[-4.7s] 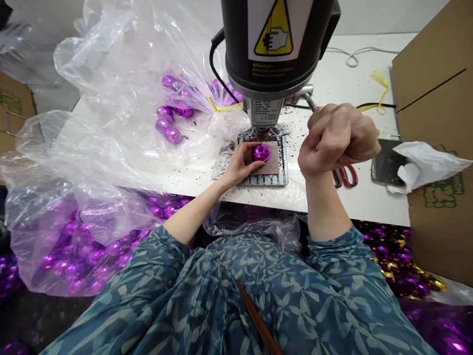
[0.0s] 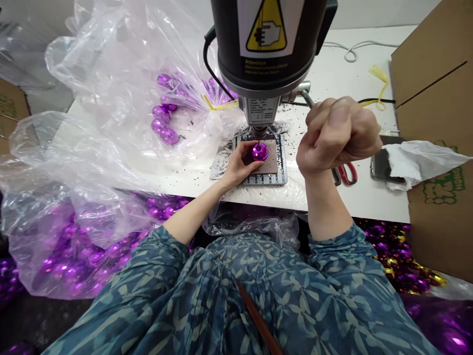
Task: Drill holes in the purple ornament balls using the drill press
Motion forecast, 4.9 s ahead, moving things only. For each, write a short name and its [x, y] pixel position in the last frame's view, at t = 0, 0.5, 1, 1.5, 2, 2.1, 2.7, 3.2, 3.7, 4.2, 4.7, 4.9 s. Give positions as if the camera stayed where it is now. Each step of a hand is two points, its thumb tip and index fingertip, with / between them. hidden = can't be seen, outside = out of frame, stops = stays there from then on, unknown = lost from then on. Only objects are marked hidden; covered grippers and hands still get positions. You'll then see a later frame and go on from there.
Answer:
drill press feed lever: [310, 102] [310, 102] [312, 77] [313, 76] [313, 76] [313, 75] [312, 83] [314, 84] [313, 87] [312, 87] [307, 98] [308, 101]
purple ornament ball: [260, 152] [260, 151] [255, 217] hidden hidden hidden hidden hidden hidden hidden hidden hidden
purple ornament ball: [169, 136] [169, 136] [169, 136] [170, 131] [170, 126] [174, 113] [242, 145] [254, 147] [258, 149] stops
left hand: [265, 163]/[257, 143] [265, 163]/[257, 144] [255, 231]/[263, 223] [186, 124]/[192, 120] [183, 124]/[177, 119] [169, 102]/[174, 101] [242, 146]/[238, 140] [254, 152]/[248, 141] [260, 161]/[254, 142] [263, 165]/[258, 144] stops

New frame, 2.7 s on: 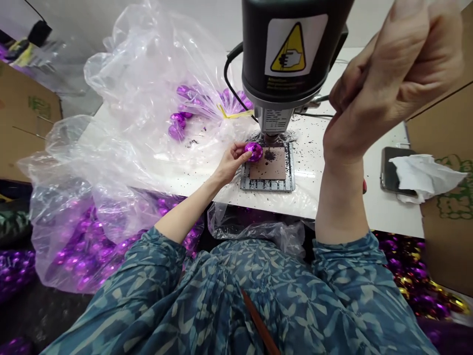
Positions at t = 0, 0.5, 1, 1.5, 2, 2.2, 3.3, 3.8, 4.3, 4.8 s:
drill press feed lever: [325, 99] [327, 100] [326, 102] [325, 102] [320, 111] [320, 114] hidden hidden [324, 96] [325, 100]
purple ornament ball: [253, 152] [264, 154] [268, 156] [271, 158] [270, 158] [270, 159] [244, 220] hidden hidden hidden
purple ornament ball: [177, 132] [177, 132] [177, 132] [177, 132] [177, 132] [177, 132] [177, 132] [200, 135] [224, 137] [252, 156]
left hand: [252, 152]/[248, 147] [264, 159]/[257, 148] [268, 167]/[263, 149] [272, 172]/[267, 152] [272, 172]/[266, 152] [272, 172]/[266, 152] [250, 226]/[254, 210] unknown
right hand: outside/[366, 73] outside/[370, 81] [402, 11]/[369, 97] [398, 30]/[367, 95] [370, 102]/[340, 128] [346, 122]/[337, 144] unknown

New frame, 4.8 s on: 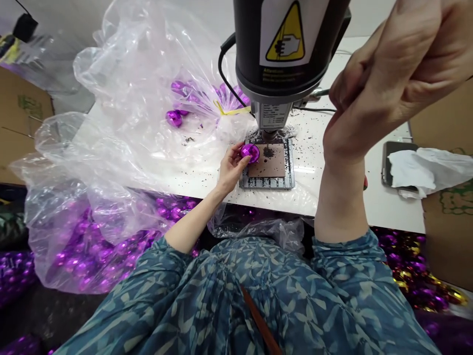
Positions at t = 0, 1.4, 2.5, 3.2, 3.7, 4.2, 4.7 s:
drill press feed lever: [325, 93] [327, 99] [319, 115] hidden hidden [326, 85] [325, 92]
purple ornament ball: [250, 154] [267, 156] [267, 156] [256, 218] hidden hidden hidden
purple ornament ball: hidden hidden hidden hidden hidden [197, 123] [249, 147]
left hand: [249, 158]/[245, 144] [272, 167]/[264, 148] [272, 167]/[264, 148] [258, 235]/[267, 223] [193, 115]/[176, 114] [189, 117]/[196, 120] [248, 145]/[245, 136]
right hand: outside/[380, 70] [396, 36]/[348, 94] [332, 132]/[328, 158] unknown

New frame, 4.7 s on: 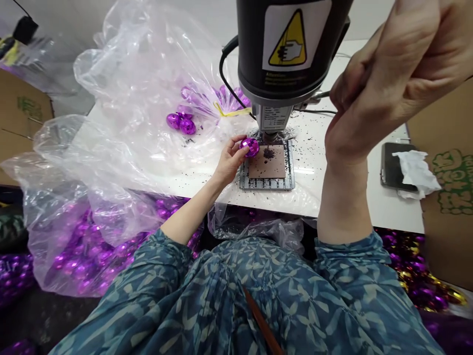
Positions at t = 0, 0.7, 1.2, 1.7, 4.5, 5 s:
drill press feed lever: [326, 95] [327, 96] [325, 105] [322, 112] hidden [330, 84]
purple ornament ball: [250, 148] [267, 156] [268, 157] [267, 158] hidden hidden
purple ornament ball: [188, 126] [188, 126] [188, 126] [188, 126] [264, 155] [269, 158]
left hand: [248, 146]/[245, 137] [267, 169]/[265, 147] [271, 168]/[265, 149] [272, 168]/[265, 150] [265, 162]/[259, 146] [270, 168]/[265, 148]
right hand: outside/[369, 66] [415, 6]/[363, 76] [393, 64]/[353, 121] [350, 119]/[347, 144] unknown

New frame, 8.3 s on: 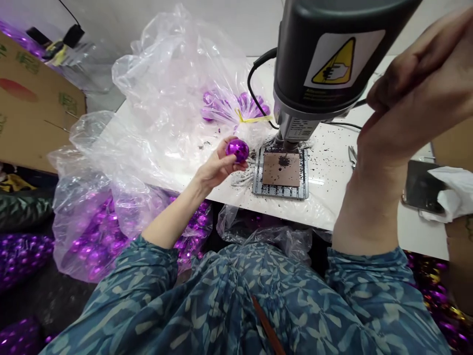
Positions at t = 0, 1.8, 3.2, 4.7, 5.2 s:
drill press feed lever: hidden hidden [365, 116] [359, 107] [360, 113]
purple ornament ball: [237, 152] [287, 166] [280, 178] hidden hidden
purple ornament ball: hidden [217, 118] [217, 118] [237, 148] [274, 161]
left hand: [237, 152]/[237, 141] [287, 177]/[279, 157] [283, 187]/[275, 169] [237, 152]/[233, 134] [273, 164]/[271, 150]

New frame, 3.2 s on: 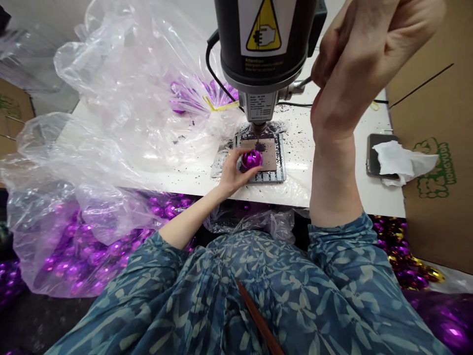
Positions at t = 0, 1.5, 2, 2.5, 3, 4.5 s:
purple ornament ball: [178, 105] [207, 134] [249, 146] [258, 150] [259, 149] [245, 213]
left hand: [261, 171]/[252, 154] [210, 139]/[204, 121] [250, 149]/[247, 136] [261, 160]/[255, 140] [262, 161]/[257, 142] [248, 215]/[251, 200]

